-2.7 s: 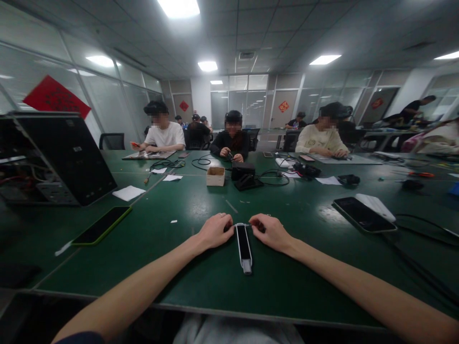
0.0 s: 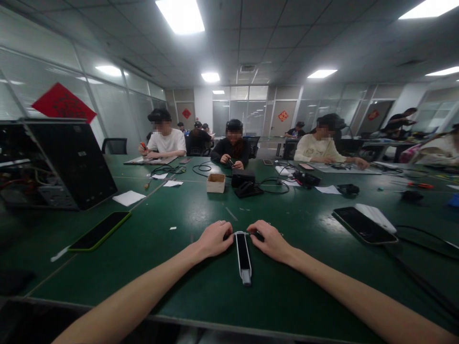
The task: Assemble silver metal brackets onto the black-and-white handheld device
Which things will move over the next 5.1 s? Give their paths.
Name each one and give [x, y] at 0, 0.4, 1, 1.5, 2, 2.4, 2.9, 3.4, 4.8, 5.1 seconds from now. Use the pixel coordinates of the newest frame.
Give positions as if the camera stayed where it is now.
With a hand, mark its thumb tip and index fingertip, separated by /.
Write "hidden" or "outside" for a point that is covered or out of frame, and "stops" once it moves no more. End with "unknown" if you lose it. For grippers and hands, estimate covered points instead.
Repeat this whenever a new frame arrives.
flat silver metal bracket plate: hidden hidden hidden [264, 235] [263, 232] [269, 221] [278, 222] [284, 215] hidden [290, 224]
right hand: [253, 236]/[247, 233] [252, 236]/[248, 235] [250, 236]/[246, 234] [264, 229]/[259, 226] [266, 231]/[267, 231] [271, 219]/[270, 221] [274, 225]/[274, 223] [283, 214]/[282, 215] [276, 223]/[271, 221] [256, 231]/[251, 229]

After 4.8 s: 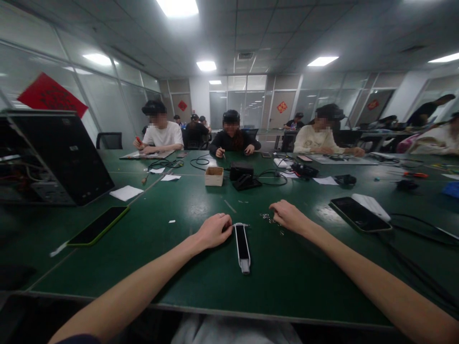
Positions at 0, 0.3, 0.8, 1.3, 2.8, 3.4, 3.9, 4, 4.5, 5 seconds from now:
right hand: [274, 214]/[269, 212] [254, 223]/[249, 221] [252, 228]/[247, 225] [250, 227]/[247, 225] [246, 229]/[243, 224] stops

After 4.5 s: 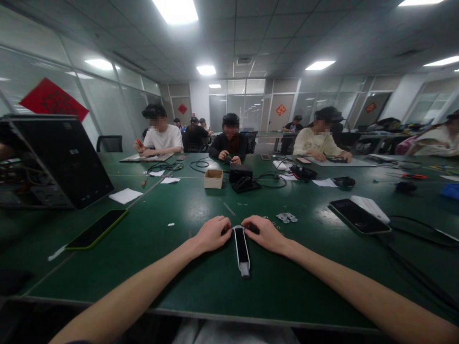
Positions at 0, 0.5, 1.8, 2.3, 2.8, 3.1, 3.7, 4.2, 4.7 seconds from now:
right hand: [245, 231]/[241, 227] [246, 231]/[242, 227] [279, 226]/[279, 227] [283, 233]/[284, 233] [256, 227]/[253, 224] [250, 230]/[246, 227] stops

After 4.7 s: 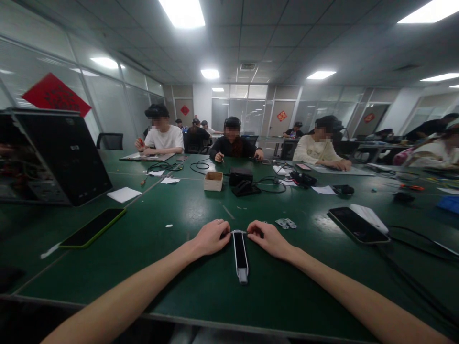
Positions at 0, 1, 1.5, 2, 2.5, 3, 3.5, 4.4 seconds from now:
right hand: [249, 236]/[247, 234] [246, 237]/[246, 233] [275, 223]/[275, 224] [284, 242]/[281, 240] [282, 244]/[282, 245] [264, 228]/[265, 231] [250, 233]/[248, 233] [250, 236]/[248, 235]

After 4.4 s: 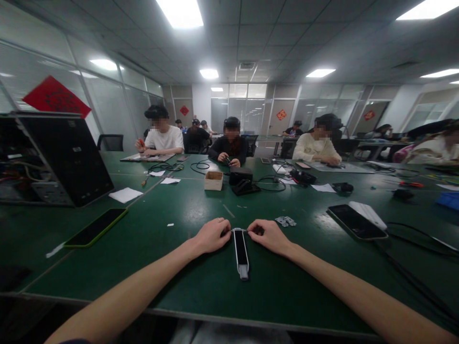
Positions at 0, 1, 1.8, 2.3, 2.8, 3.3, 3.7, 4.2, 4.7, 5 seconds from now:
right hand: [250, 233]/[248, 233] [247, 233]/[245, 231] [246, 234]/[243, 232] [245, 234]/[241, 231] [271, 217]/[268, 218] [282, 235]/[279, 236] [281, 231]/[277, 231] [280, 231]/[277, 230] [279, 227]/[277, 229] [263, 226]/[261, 225]

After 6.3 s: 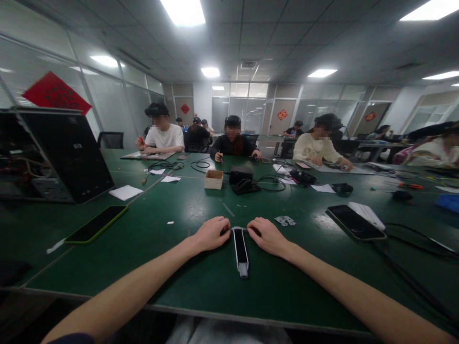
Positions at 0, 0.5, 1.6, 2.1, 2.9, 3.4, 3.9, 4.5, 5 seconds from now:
right hand: [248, 229]/[247, 232] [247, 231]/[243, 230] [304, 281]/[295, 272] unknown

